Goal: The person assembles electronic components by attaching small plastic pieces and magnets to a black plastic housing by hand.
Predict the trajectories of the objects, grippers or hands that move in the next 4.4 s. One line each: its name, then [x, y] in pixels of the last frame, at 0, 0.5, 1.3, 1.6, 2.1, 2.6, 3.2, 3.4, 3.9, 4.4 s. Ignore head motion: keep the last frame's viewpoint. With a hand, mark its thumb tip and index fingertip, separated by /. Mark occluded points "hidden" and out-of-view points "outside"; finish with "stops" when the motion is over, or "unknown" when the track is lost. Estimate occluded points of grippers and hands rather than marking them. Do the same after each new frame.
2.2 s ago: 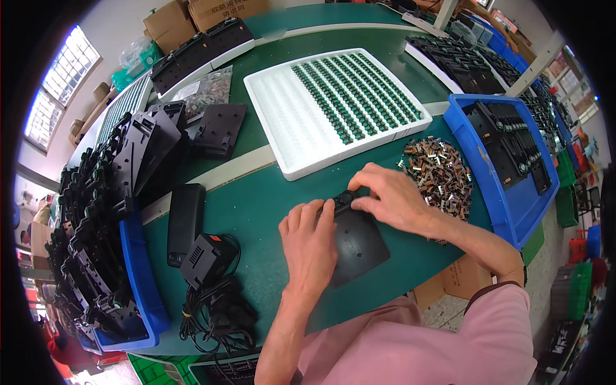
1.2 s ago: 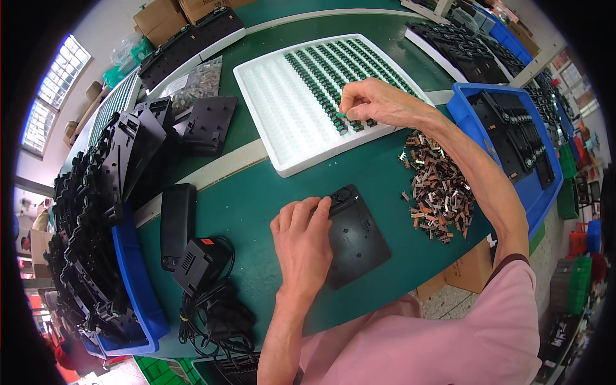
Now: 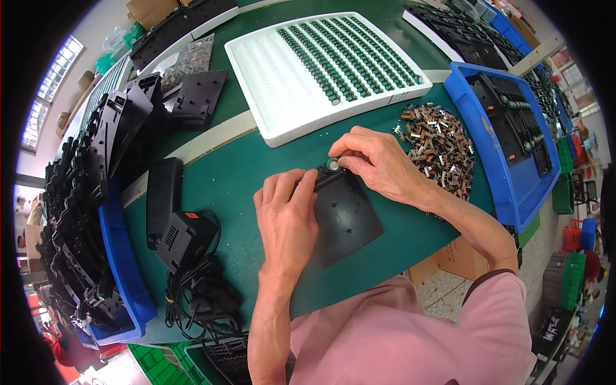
left hand: [309, 198]/[315, 174] [308, 198]/[314, 175] [307, 195]/[313, 172] [307, 195]/[313, 172] [293, 192]/[299, 170] stops
right hand: [342, 164]/[336, 155] [338, 171]/[330, 157] [343, 167]/[331, 157] [385, 144]/[376, 132] [347, 165]/[341, 153] [324, 167]/[325, 159] [403, 176]/[401, 168] [395, 173]/[393, 163] [367, 196]/[362, 187] [361, 199]/[354, 187]

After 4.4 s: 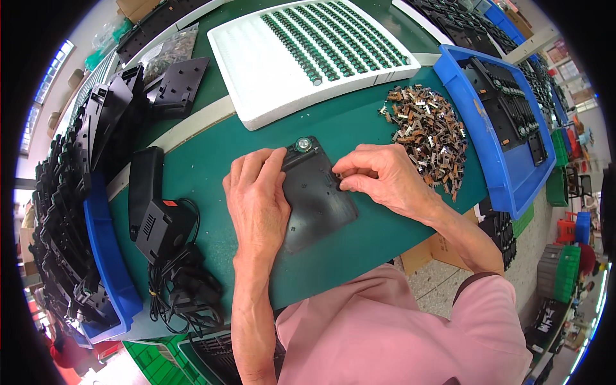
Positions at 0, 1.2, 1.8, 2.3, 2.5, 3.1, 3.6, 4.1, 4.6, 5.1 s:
black plastic housing plate: [311, 194] [311, 194] [312, 194] [312, 194] [310, 192] [340, 194] [536, 145] [538, 156] [534, 150] [533, 149]
small round green and silver piece: [304, 144] [304, 144] [304, 144] [304, 144] [304, 144] [353, 139] [562, 144] [555, 160] [550, 155] [549, 153]
small brown metal switch piece: [339, 179] hidden hidden [330, 179] [327, 178] [368, 180] [549, 159] [547, 167] [543, 160] hidden
left hand: [275, 175]/[281, 151] [275, 179]/[284, 154] [276, 179]/[284, 152] [274, 187]/[284, 154] [272, 185]/[282, 153] [290, 166]/[277, 132] [249, 176]/[239, 146] [243, 171]/[231, 154] [232, 171]/[218, 157] [228, 173]/[215, 160]
right hand: [345, 182]/[337, 171] [338, 185]/[327, 176] [347, 184]/[329, 177] [348, 182]/[335, 174] [347, 178]/[335, 160] [380, 199]/[370, 165] [548, 169]/[546, 157] [546, 171]/[546, 169] [543, 163]/[544, 163] [539, 159]/[538, 158]

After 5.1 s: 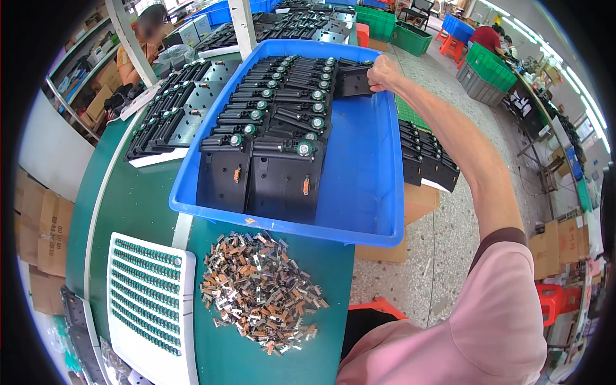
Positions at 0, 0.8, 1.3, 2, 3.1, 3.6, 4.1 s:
right hand: [369, 77]/[368, 78] [365, 103]/[366, 95] [364, 96]/[362, 93] [358, 101]/[354, 101] [350, 101]/[351, 103] stops

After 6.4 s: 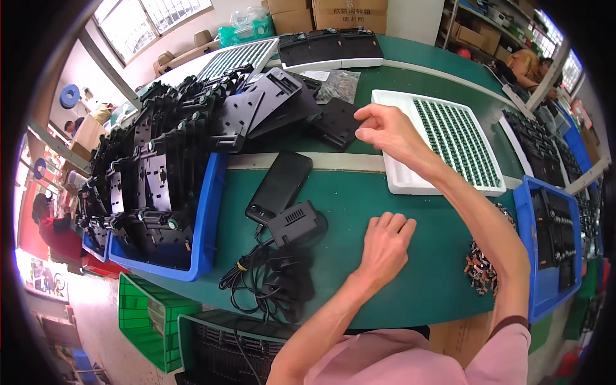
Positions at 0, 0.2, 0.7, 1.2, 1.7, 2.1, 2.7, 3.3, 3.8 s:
black plastic housing plate: [338, 122] [339, 121] [339, 120] [385, 123] [436, 216] [401, 208] [408, 247] stops
left hand: [398, 237]/[409, 223] [404, 242]/[415, 226] [404, 239]/[415, 224] [399, 219]/[379, 179] [431, 247]/[418, 199] [391, 225]/[369, 177] [387, 231]/[391, 204] [390, 229]/[399, 212] [391, 229]/[399, 211]
right hand: [362, 136]/[358, 125] [342, 143]/[345, 127] [346, 136]/[350, 130] [401, 138]/[398, 130] [449, 203]/[437, 202] [444, 204]/[450, 186] [426, 245]/[426, 227] [440, 178]/[438, 173] [441, 175]/[443, 177]

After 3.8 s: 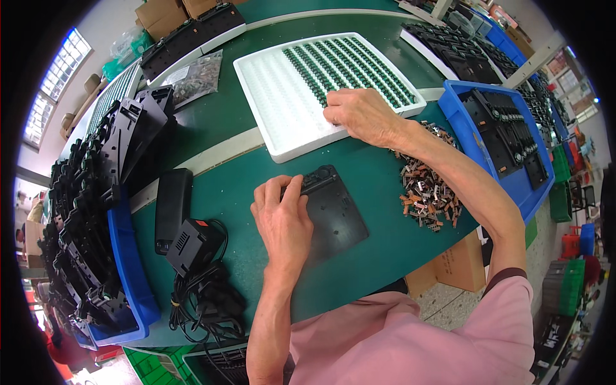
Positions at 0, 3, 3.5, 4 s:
small round green and silver piece: [333, 120] [324, 172] stops
right hand: [338, 117]/[341, 118] [329, 175]/[321, 165] [359, 159]/[350, 148] [396, 150]/[393, 141]

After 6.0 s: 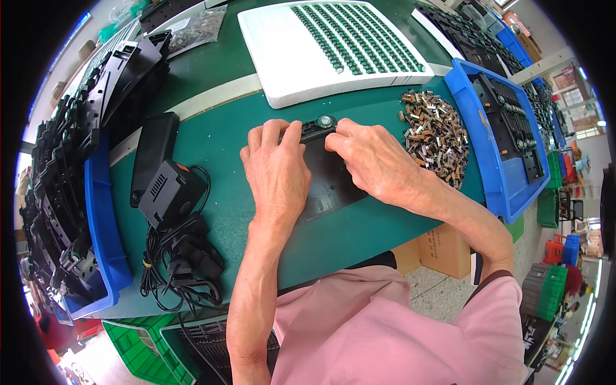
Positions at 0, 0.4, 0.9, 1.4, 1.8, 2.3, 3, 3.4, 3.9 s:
black plastic housing plate: hidden [324, 169] [325, 169] [323, 170] [319, 169] [353, 176] [542, 166] [530, 168] [526, 166]
small round green and silver piece: [325, 121] [325, 121] [325, 121] [325, 121] [325, 121] [372, 126] [563, 178] [548, 175] [543, 172]
small brown metal switch piece: hidden hidden [343, 154] [342, 160] [337, 156] [373, 165] [552, 180] [538, 179] [533, 176]
right hand: [350, 161]/[338, 149] [348, 163]/[336, 154] [359, 157]/[349, 143] [352, 161]/[348, 155] [358, 160]/[351, 138] [394, 191]/[378, 158] [549, 183]/[549, 181] [536, 179]/[536, 179] [533, 176]/[533, 175]

